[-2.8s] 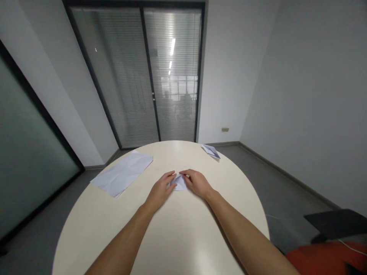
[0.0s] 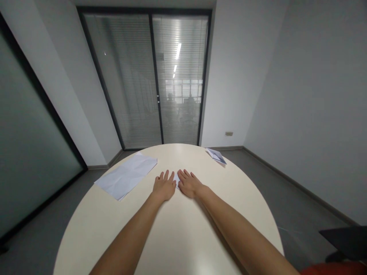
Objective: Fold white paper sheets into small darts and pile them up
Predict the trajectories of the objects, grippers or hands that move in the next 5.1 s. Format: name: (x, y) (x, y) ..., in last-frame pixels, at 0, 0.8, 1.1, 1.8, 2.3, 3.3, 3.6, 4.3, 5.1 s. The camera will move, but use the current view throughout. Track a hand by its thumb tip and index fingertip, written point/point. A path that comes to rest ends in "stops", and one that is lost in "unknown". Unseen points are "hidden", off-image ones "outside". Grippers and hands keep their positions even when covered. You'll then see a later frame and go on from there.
folded white paper boat: (177, 183) (177, 174) (176, 172) (179, 167) (178, 168) (176, 165) (176, 164) (177, 168) (177, 174)
left hand: (175, 181)/(174, 173) (177, 178)/(174, 170) (177, 176)/(173, 170) (175, 167)/(178, 166) (171, 164)/(173, 164) (164, 165)/(162, 163) (168, 165)/(164, 165) (169, 172)/(174, 162) (177, 181)/(177, 172)
right hand: (178, 182)/(178, 172) (180, 176)/(179, 170) (179, 174)/(180, 170) (183, 164)/(181, 164) (184, 162)/(183, 164) (192, 164)/(188, 162) (183, 172)/(183, 159) (183, 171)/(179, 170) (178, 182)/(176, 171)

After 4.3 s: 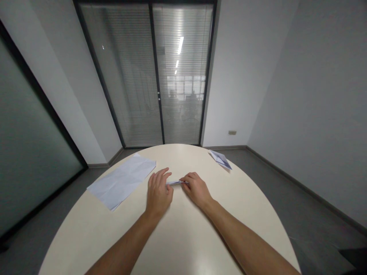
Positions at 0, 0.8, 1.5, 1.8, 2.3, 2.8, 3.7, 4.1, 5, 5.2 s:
folded white paper boat: (175, 183) (177, 188) (174, 186) (178, 180) (198, 164) (205, 159) (209, 161) stops
white paper sheet: (122, 180) (122, 180) (122, 180) (122, 180) (122, 180) (122, 180) (121, 180) (121, 180) (118, 178) (123, 172)
left hand: (166, 185)/(172, 173) (176, 195)/(176, 182) (173, 192)/(168, 180) (173, 192)/(171, 178) (173, 192)/(172, 180) (173, 192)/(172, 180) (145, 180)/(141, 171) (143, 177)/(140, 178) (134, 172)/(133, 175) (136, 167)/(134, 165)
right hand: (184, 183)/(179, 182) (177, 196)/(175, 181) (178, 197)/(176, 184) (178, 193)/(182, 180) (189, 175)/(200, 166) (196, 167)/(209, 160) (194, 175)/(192, 169) (194, 178)/(192, 174) stops

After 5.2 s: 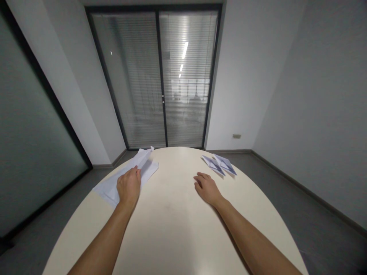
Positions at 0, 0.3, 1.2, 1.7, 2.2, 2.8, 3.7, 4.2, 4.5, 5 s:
white paper sheet: (126, 174) (161, 175) (184, 200) (183, 198) (184, 197) (181, 195) (175, 191) (180, 189) stops
left hand: (139, 170)/(137, 168) (171, 182)/(172, 178) (177, 195)/(176, 184) (176, 195)/(176, 183) (176, 195)/(178, 184) (179, 196)/(176, 185) (176, 195)/(178, 184) (180, 200)/(182, 187) (180, 197)/(180, 186) (179, 197)/(179, 185)
right hand: (197, 183)/(194, 179) (202, 172)/(200, 165) (184, 192)/(182, 181) (181, 188)/(182, 177) (194, 180)/(201, 172) (188, 184)/(193, 174) (182, 189)/(183, 178) (191, 184)/(191, 175) (187, 188)/(184, 182) (185, 196)/(183, 182)

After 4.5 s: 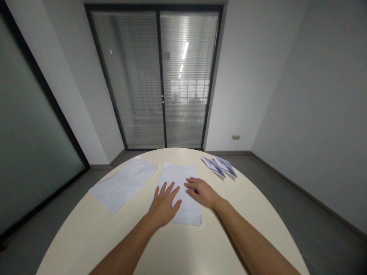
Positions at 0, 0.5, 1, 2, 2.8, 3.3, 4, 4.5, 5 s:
white paper sheet: (179, 190) (179, 189) (183, 189) (184, 186) (182, 182) stops
left hand: (180, 201)/(179, 188) (179, 200)/(178, 187) (167, 190)/(161, 183) (179, 196)/(181, 189) (179, 199)/(180, 197) (171, 194)/(170, 198) (169, 188)/(168, 191) (169, 189)/(168, 186) (168, 187)/(167, 185)
right hand: (187, 191)/(184, 184) (186, 200)/(183, 184) (192, 196)/(189, 187) (187, 212)/(181, 192) (194, 200)/(190, 195) (198, 190)/(200, 194) (199, 185)/(202, 188) (200, 183)/(205, 187) (198, 187)/(199, 182)

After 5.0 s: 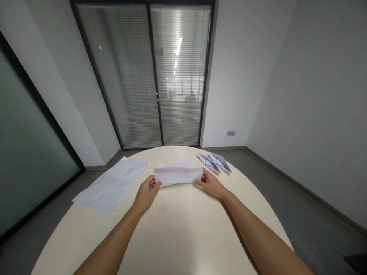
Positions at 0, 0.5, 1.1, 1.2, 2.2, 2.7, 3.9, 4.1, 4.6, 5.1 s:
white paper sheet: (178, 175) (177, 172) (175, 177) (175, 177) (178, 191) stops
left hand: (162, 182)/(161, 180) (162, 182)/(161, 179) (158, 182)/(155, 173) (158, 184)/(155, 173) (175, 203)/(176, 185) (176, 207)/(178, 188) (177, 205)/(177, 187) (178, 204)/(178, 187) (173, 200)/(176, 186) (174, 199)/(177, 186)
right hand: (195, 180)/(196, 175) (197, 177)/(197, 173) (195, 178)/(195, 171) (195, 178)/(195, 171) (181, 187)/(178, 176) (184, 188)/(187, 175) (187, 184)/(184, 174) (182, 193)/(179, 181) unknown

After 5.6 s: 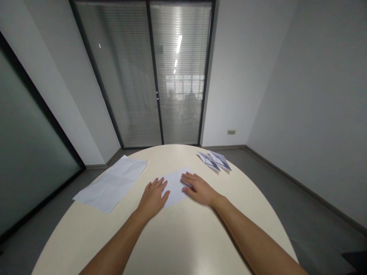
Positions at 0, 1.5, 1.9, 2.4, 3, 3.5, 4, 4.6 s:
white paper sheet: (174, 188) (175, 183) (175, 180) (175, 181) (175, 181) (177, 189) (177, 191) (183, 194)
left hand: (168, 191)/(168, 182) (174, 198)/(174, 188) (168, 191)/(171, 189) (166, 186)/(167, 189) (162, 179)/(162, 182) (161, 179)/(159, 175) (167, 186)/(169, 179) (178, 203)/(184, 198)
right hand: (184, 190)/(180, 180) (181, 195)/(178, 188) (185, 192)/(181, 187) (192, 183)/(192, 184) (192, 178)/(190, 178) (195, 172)/(194, 166) (184, 184)/(186, 179) (185, 186)/(181, 183)

